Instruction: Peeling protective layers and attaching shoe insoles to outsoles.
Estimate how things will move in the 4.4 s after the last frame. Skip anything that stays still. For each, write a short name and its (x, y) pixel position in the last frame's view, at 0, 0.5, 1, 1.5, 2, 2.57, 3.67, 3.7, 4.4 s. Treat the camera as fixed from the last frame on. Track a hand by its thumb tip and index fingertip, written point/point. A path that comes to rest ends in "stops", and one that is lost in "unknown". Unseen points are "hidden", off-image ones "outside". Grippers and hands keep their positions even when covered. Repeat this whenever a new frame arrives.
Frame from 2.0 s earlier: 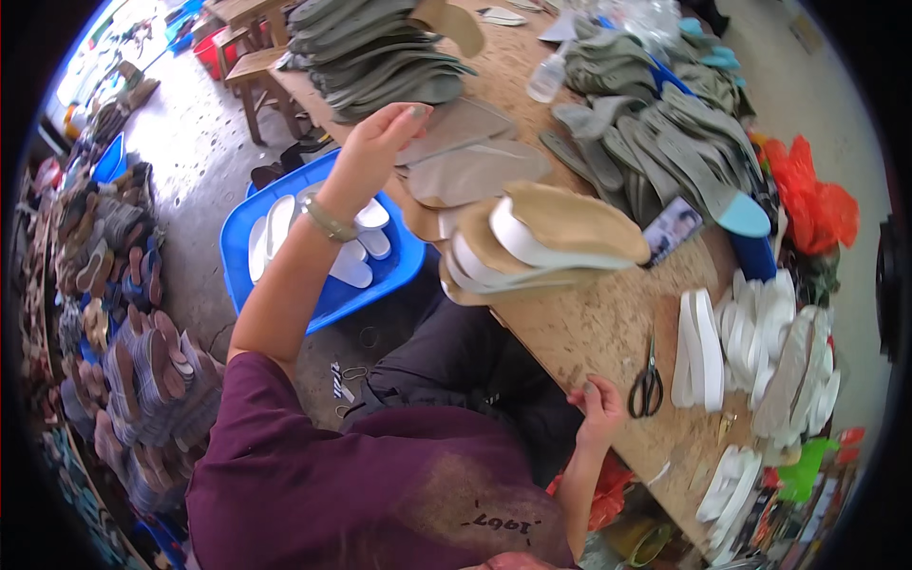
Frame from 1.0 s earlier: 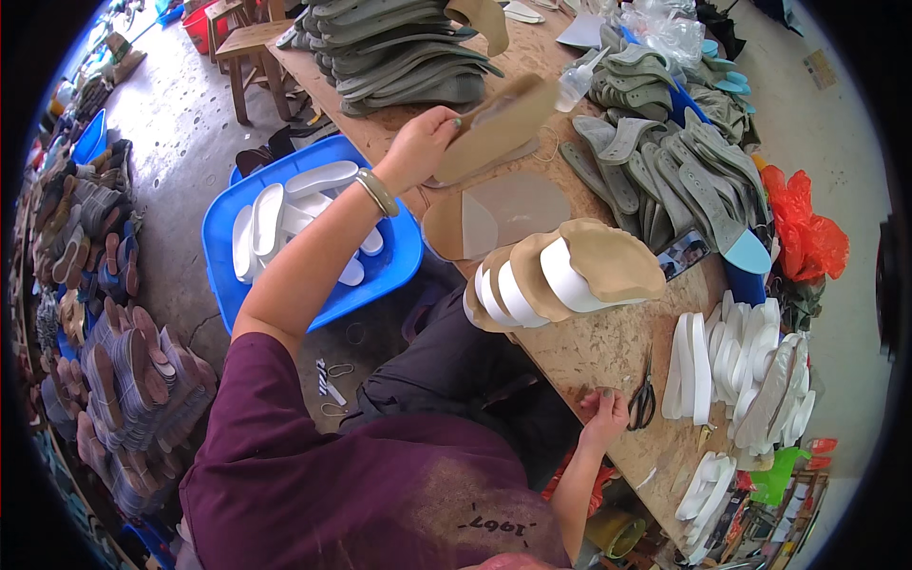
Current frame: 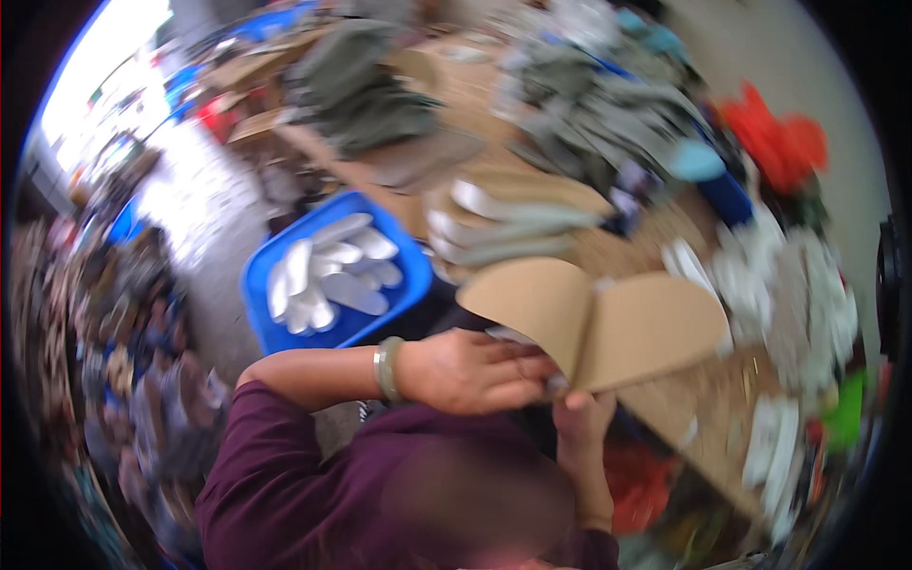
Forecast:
tan insole: (530, 302) (625, 329) (600, 312) (606, 347) (582, 324) (589, 333) (582, 329) stops
tan insole: (653, 328) (656, 372) (591, 418) (662, 407) (711, 418) (697, 435) (631, 383) (635, 388) (624, 409)
translucent plastic film: (513, 339) (631, 376) (619, 372) (636, 446) (693, 435) (702, 419) (627, 378) (632, 382) (618, 411)
left hand: (512, 393)/(532, 380) (593, 347)/(597, 345) (556, 295)/(564, 297) (568, 312)/(572, 316) (541, 303)/(549, 299) (555, 294)/(565, 283) (610, 363)/(629, 389) (607, 366)/(629, 392) (587, 455)/(623, 401)
right hand: (568, 404)/(576, 341) (635, 406)/(646, 380) (634, 406)/(645, 382) (655, 462)/(664, 426) (704, 458)/(714, 431) (708, 445)/(719, 424) (601, 402)/(632, 391) (604, 404)/(629, 396) (628, 404)/(628, 404)

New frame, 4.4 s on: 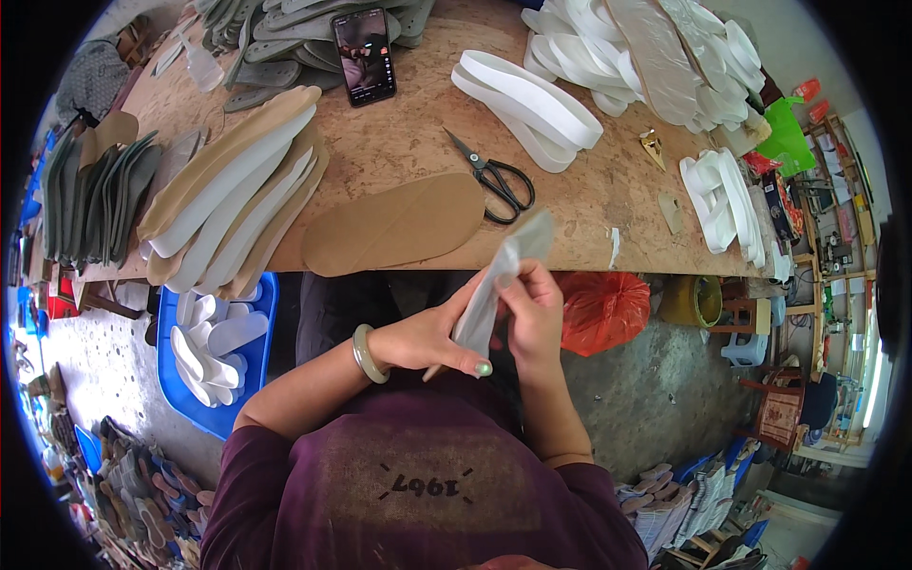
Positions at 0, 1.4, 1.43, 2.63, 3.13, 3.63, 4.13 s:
tan insole: (395, 224) (395, 224) (395, 224) (513, 176) (407, 154) stops
tan insole: (499, 285) (450, 300) (450, 294) (372, 300) (363, 310) (366, 322) (379, 295)
left hand: (485, 371)/(496, 270) (350, 318)/(361, 326) (349, 314)/(360, 323) (360, 304)/(369, 258) (354, 317)/(364, 268) (355, 273)/(379, 275) (360, 242)/(378, 257)
right hand: (499, 276)/(501, 275) (550, 247)/(543, 251) (551, 244)/(543, 248) (625, 159)/(620, 147) (396, 277)/(380, 241) (391, 293)/(379, 285) (396, 272)/(391, 267)

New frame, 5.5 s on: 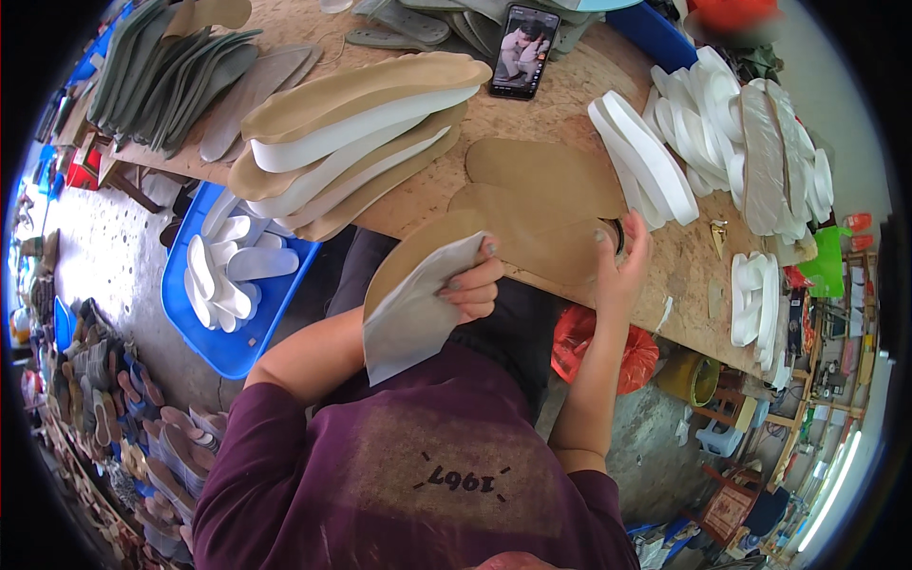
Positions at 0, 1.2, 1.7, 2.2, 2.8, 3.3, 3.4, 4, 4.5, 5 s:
tan insole: (539, 232) (507, 177) stops
tan insole: (406, 271) (509, 255) (514, 296) (545, 353) (564, 232) (548, 239) (532, 237) (521, 248) (491, 227) (492, 227)
translucent plastic film: (418, 311) (481, 365) hidden hidden hidden hidden hidden hidden hidden hidden
left hand: (471, 246)/(486, 259) (482, 194)/(527, 212) (498, 234)/(533, 249) (550, 341)/(549, 333) (480, 197)/(479, 209) (502, 229)/(509, 199) (491, 262)/(510, 240) (502, 282)/(504, 260) (542, 274)/(545, 259) (535, 278)/(545, 260)
right hand: (603, 235)/(625, 215) (513, 380)/(508, 373) (557, 363)/(602, 321) (599, 320)/(599, 307) (658, 248)/(661, 237) (621, 223)/(634, 208) (605, 242)/(622, 224) (595, 260)/(597, 265) (557, 257)/(554, 258) (556, 268)/(551, 262)

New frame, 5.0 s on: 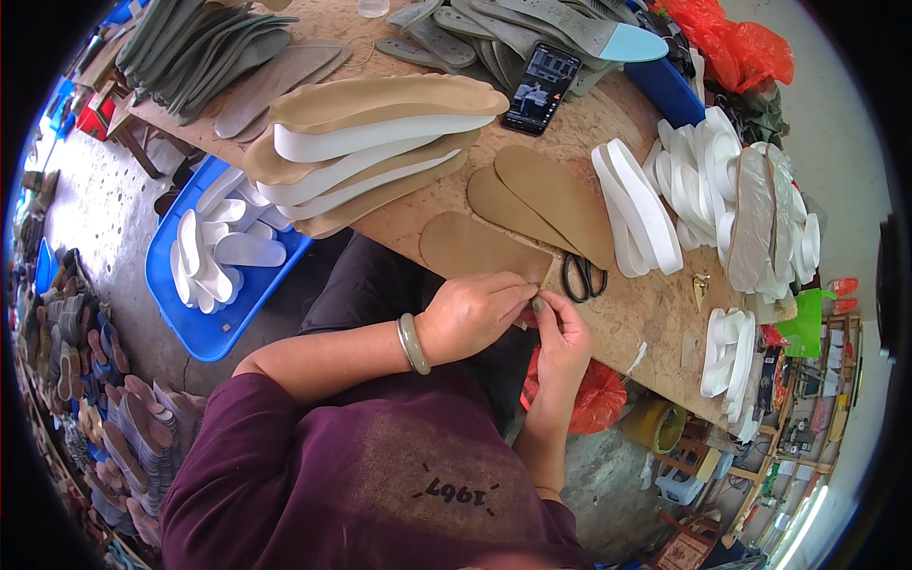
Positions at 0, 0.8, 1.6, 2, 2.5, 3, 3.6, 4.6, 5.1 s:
tan insole: (484, 252) (477, 247) (480, 248) (479, 247) (477, 240) (497, 260) (280, 262) (574, 277) (546, 229)
tan insole: hidden hidden hidden hidden hidden (564, 291) (515, 280) (525, 294) (530, 300)
left hand: (518, 307)/(530, 290) (513, 293)/(521, 282) (514, 292)/(522, 281) (515, 289)/(514, 284) (519, 270)/(519, 276) (509, 264)/(512, 272) (141, 278)/(147, 234) (497, 302)/(515, 218) (493, 197)/(496, 159)
right hand: (539, 300)/(535, 294) (534, 290)/(528, 286) (534, 288)/(527, 286) (529, 294)/(531, 293) (533, 290)/(532, 286) (556, 297)/(560, 263) (579, 303)/(578, 284) (601, 284)/(611, 247) (607, 280)/(626, 259)

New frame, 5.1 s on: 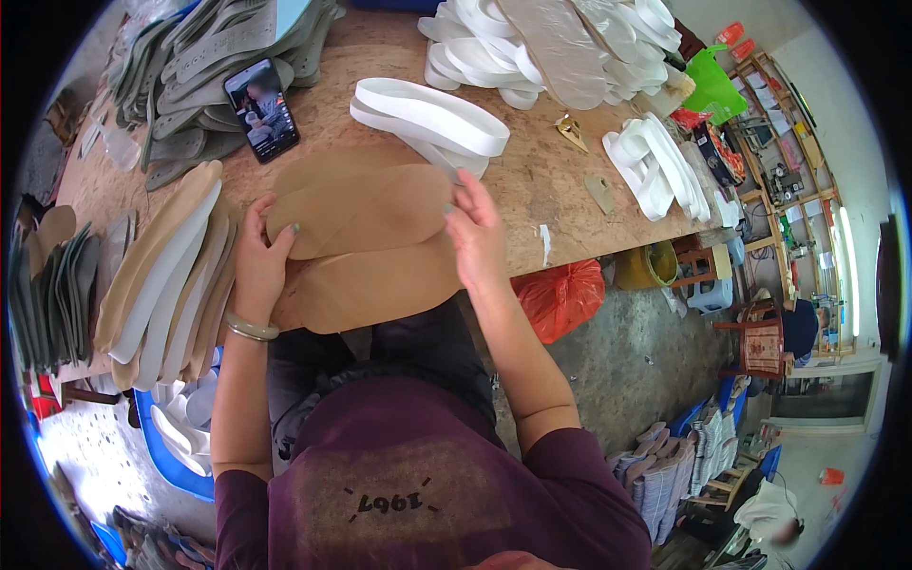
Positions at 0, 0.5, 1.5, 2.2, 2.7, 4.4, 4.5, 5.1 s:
white outsole: (675, 164) (675, 164) (675, 157) (706, 136) (479, 102) (446, 97) stops
white outsole: hidden hidden hidden (668, 147) (668, 147) (699, 161) (696, 157) (494, 320)
left hand: (295, 227)/(278, 194) (394, 321)/(388, 290) (373, 329)/(371, 302) (382, 328)/(376, 300) (384, 324)/(380, 297) (400, 314)/(402, 288) (400, 315)/(401, 288) (406, 334)/(395, 291)
right hand: (450, 207)/(457, 172) (485, 161)/(504, 107) (665, 183)/(680, 169) (693, 168)/(711, 164) (531, 156)/(519, 124) (699, 201)/(703, 194) (696, 195)/(699, 188) (445, 344)/(455, 292)

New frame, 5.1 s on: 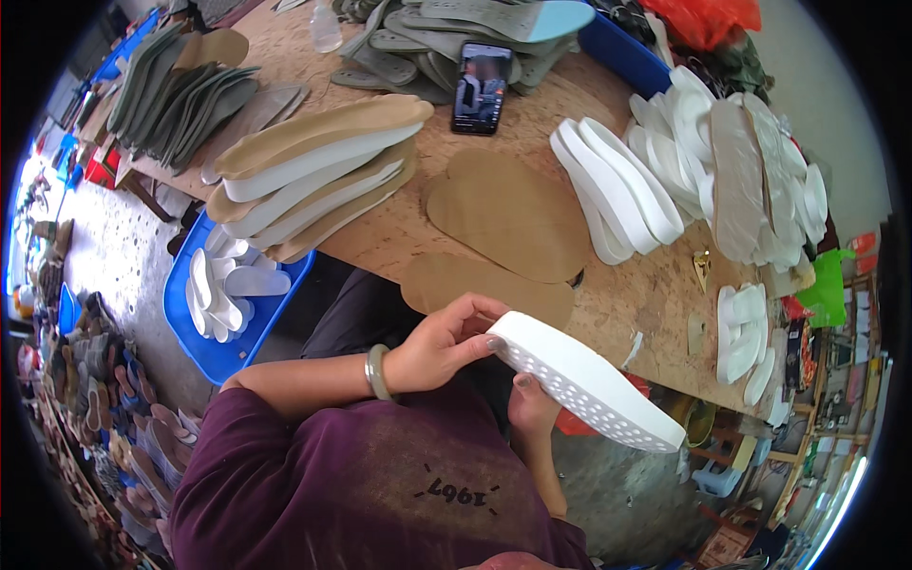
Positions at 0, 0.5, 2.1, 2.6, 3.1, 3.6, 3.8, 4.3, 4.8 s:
white outsole: (584, 382) (568, 355) (556, 305) (488, 340) (519, 310) (492, 300) (492, 303) (490, 300) (485, 287)
left hand: (494, 350)/(505, 310) (456, 322)/(479, 312) (425, 343)/(454, 313) (395, 353)/(426, 309) (373, 290)/(381, 264) (368, 292)/(381, 275) (367, 293)/(382, 275) (369, 291)/(378, 271) (441, 332)/(471, 272)
right hand: (513, 378)/(545, 341) (644, 371)/(633, 337) (626, 331)/(614, 302) (597, 365)/(590, 330) (592, 323)/(596, 298) (573, 303)/(576, 279) (573, 305)/(578, 281) (570, 306)/(577, 282) (549, 307)/(559, 288)

